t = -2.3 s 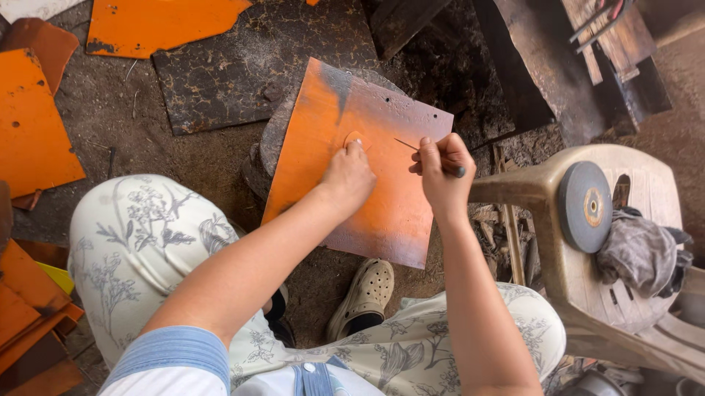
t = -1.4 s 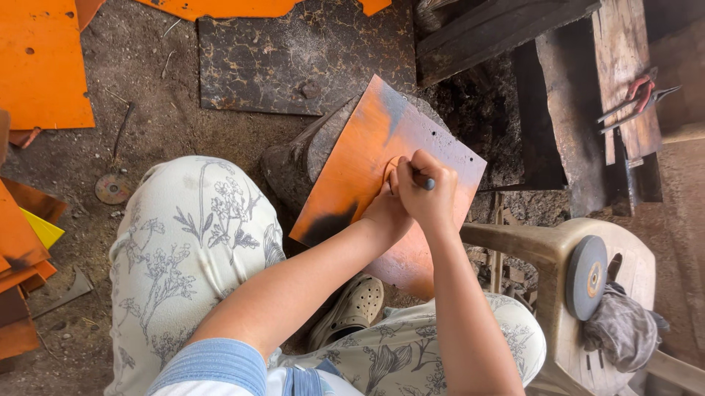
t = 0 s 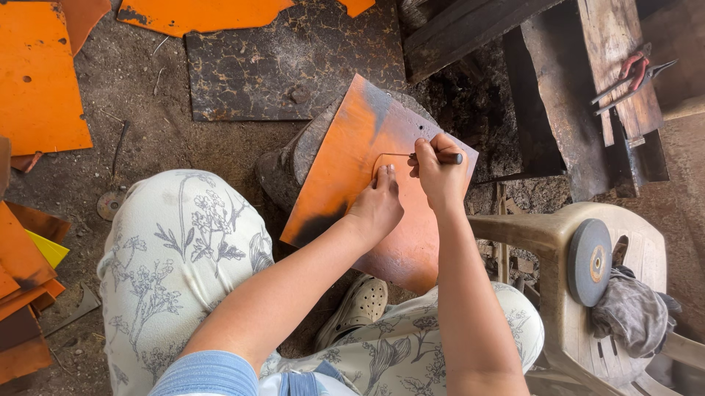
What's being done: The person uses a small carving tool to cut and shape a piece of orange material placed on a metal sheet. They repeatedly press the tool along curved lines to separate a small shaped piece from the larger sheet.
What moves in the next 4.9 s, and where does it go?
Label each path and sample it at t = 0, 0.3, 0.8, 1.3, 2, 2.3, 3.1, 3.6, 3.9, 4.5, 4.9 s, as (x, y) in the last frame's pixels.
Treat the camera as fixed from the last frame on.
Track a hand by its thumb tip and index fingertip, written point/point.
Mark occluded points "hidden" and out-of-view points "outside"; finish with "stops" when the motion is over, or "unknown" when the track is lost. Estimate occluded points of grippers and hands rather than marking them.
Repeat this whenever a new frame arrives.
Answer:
awl with dark wooden handle: (427, 157) (436, 160) (526, 188) (667, 302) (668, 298) (662, 293) (636, 274) (632, 271) (630, 270) (626, 266) (624, 263)
square orange sheet with scorch marks: (380, 183) (380, 183) (395, 187) (401, 192) stops
small curved orange template piece: (381, 169) (381, 169) (386, 173) (390, 176) (424, 196) (419, 195) (408, 193) stops
left hand: (384, 205)/(385, 190) (384, 199)/(386, 181) (401, 192)/(392, 178) (402, 169)/(399, 132) (417, 216)/(422, 214) (420, 219)/(421, 174) (400, 215)/(412, 184) (405, 216)/(412, 187) (405, 216)/(413, 185) (415, 228)/(426, 196) (412, 228)/(422, 198)
right hand: (419, 140)/(424, 160) (428, 144)/(431, 163) (522, 155)/(513, 171) (683, 277)/(658, 287) (680, 272)/(654, 283) (674, 266)/(650, 277) (643, 246)/(627, 261) (638, 242)/(621, 259) (637, 242)/(619, 258) (632, 238)/(615, 255) (629, 236)/(614, 250)

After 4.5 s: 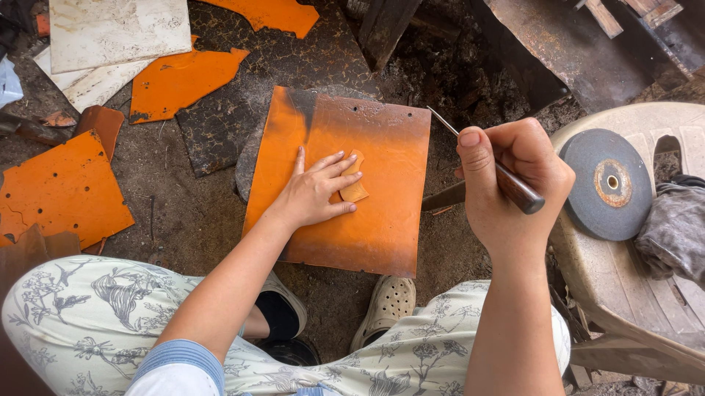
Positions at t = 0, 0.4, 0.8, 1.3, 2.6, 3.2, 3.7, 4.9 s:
awl with dark wooden handle: (489, 164) (487, 162) (471, 160) (450, 147) (383, 140) (384, 138) (384, 149) (391, 212)
left hand: (356, 210)/(360, 176) (355, 211)/(359, 178) (352, 202)/(358, 174) (351, 205)/(357, 177) (344, 207)/(353, 162) (340, 207)/(354, 174) (337, 206)/(350, 177) (343, 191)/(342, 171)
right hand: (468, 128)/(478, 156) (466, 127)/(476, 150) (445, 131)/(460, 150) (432, 119)/(439, 139) (372, 123)/(377, 142) (373, 121)/(379, 141) (374, 134)/(384, 153) (381, 195)/(386, 210)

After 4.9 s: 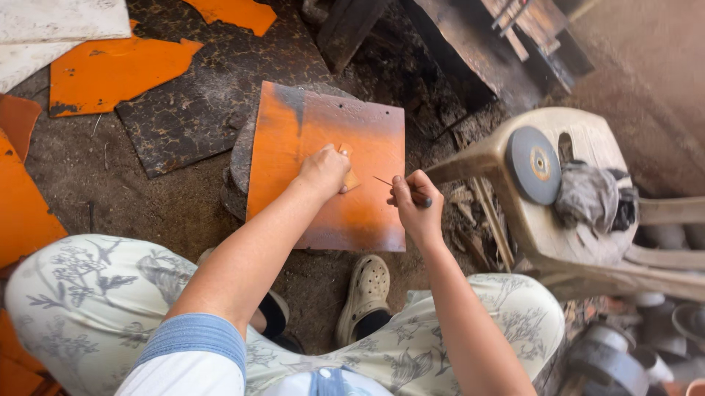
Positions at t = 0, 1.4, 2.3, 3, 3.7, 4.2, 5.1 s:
awl with dark wooden handle: (404, 191) (375, 204) (361, 219) (343, 229) (401, 221) (383, 225) (368, 213)
left hand: (343, 181)/(340, 164) (333, 162)/(329, 153) (330, 188)/(332, 180) (337, 172)/(340, 171) (334, 195)/(335, 182) (338, 180)/(334, 172) (334, 170)/(336, 170)
right hand: (396, 178)/(399, 190) (373, 189)/(371, 202) (359, 206)/(358, 219) (339, 217)/(340, 230) (391, 209)/(396, 209) (379, 208)/(377, 214) (367, 195)/(367, 212)

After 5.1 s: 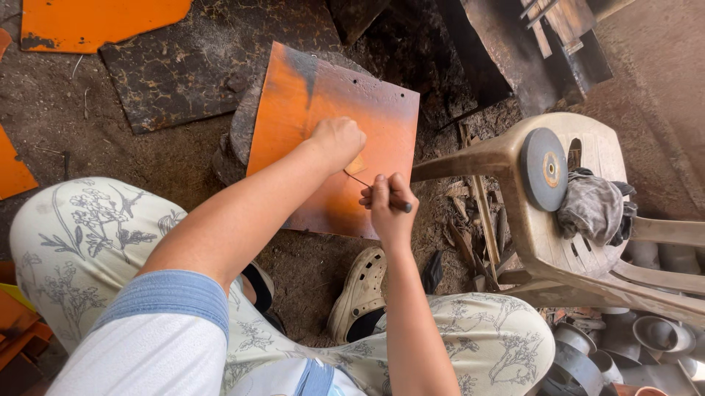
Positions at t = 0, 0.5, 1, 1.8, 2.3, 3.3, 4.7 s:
awl with dark wooden handle: (380, 194) (391, 115) (347, 103) (511, 78) (644, 168) (646, 145) (414, 168)
small curved orange template piece: (352, 157) (352, 157) (352, 157) (362, 146) (358, 140) (381, 144) (381, 144)
left hand: (347, 146)/(348, 147) (363, 172)/(360, 160) (362, 174)/(359, 162) (370, 156)/(356, 127) (367, 139)/(351, 113) (340, 134)/(354, 114) (492, 68)/(484, 19)
right hand: (382, 176)/(380, 192) (390, 98)/(393, 116) (339, 108)/(351, 121) (503, 61)/(493, 76) (603, 141)/(577, 147) (581, 105)/(581, 111) (467, 90)/(424, 78)

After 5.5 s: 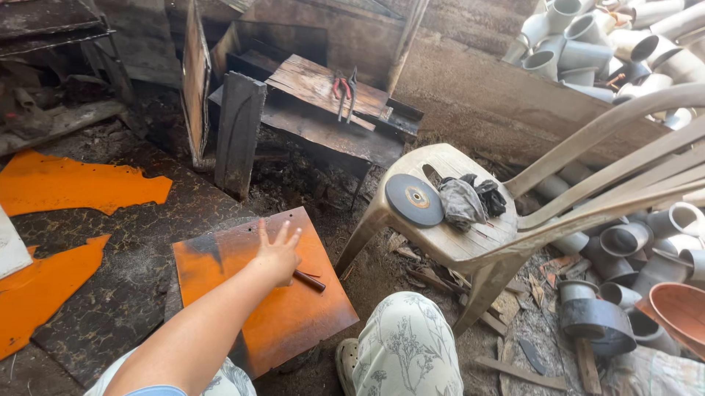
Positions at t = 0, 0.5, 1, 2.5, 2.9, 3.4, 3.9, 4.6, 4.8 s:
awl with dark wooden handle: (303, 277) (303, 277) (303, 277) (310, 254) (317, 247) (338, 242) (328, 247) (341, 213) (340, 212)
square orange sheet with scorch marks: (264, 286) (264, 286) (264, 286) (264, 286) (264, 286) (270, 258) (259, 255) (250, 269) (250, 269)
small curved orange template piece: (310, 255) (310, 255) (310, 255) (310, 255) (310, 255) (310, 255) (310, 255) (292, 261) (292, 260)
left hand: (289, 283)/(293, 265) (287, 269)/(295, 246) (263, 270)/(265, 243) (261, 254)/(262, 238) (248, 252)/(264, 239) (287, 263)/(278, 244) (275, 262)/(269, 247) (308, 272)/(300, 247) (308, 272)/(299, 247)

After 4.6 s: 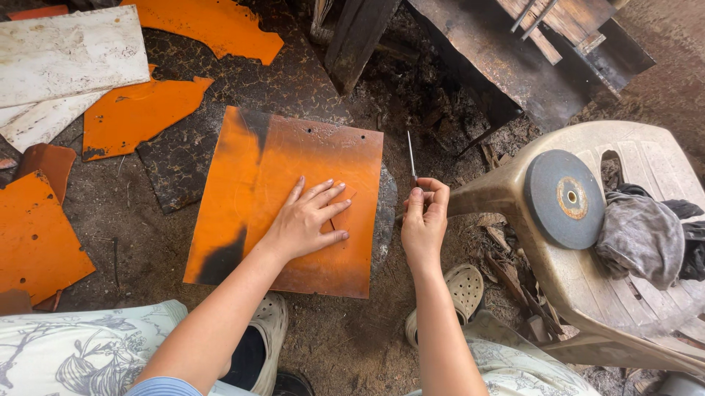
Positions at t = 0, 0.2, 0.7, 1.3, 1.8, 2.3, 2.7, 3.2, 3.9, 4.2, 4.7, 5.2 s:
awl with dark wooden handle: (414, 176) (413, 176) (425, 196) (445, 186) (383, 185) (369, 180) (371, 175) (365, 208) (365, 219) (374, 236) (354, 259) (342, 262)
left hand: (347, 236)/(348, 201) (346, 235)/(347, 200) (350, 234)/(348, 198) (315, 197)/(309, 173) (343, 225)/(341, 197) (341, 229)/(342, 199) (336, 237)/(340, 201) (330, 234)/(336, 200) (331, 229)/(335, 191) (332, 214)/(334, 196) stops
right hand: (415, 189)/(418, 182) (415, 189)/(414, 185) (432, 198)/(433, 191) (468, 179)/(461, 185) (384, 174)/(386, 187) (368, 167)/(375, 182) (370, 165)/(380, 180) (366, 197)/(371, 215) (369, 206)/(372, 221) (377, 223)/(379, 241) (352, 244)/(358, 264) (343, 248)/(353, 270)

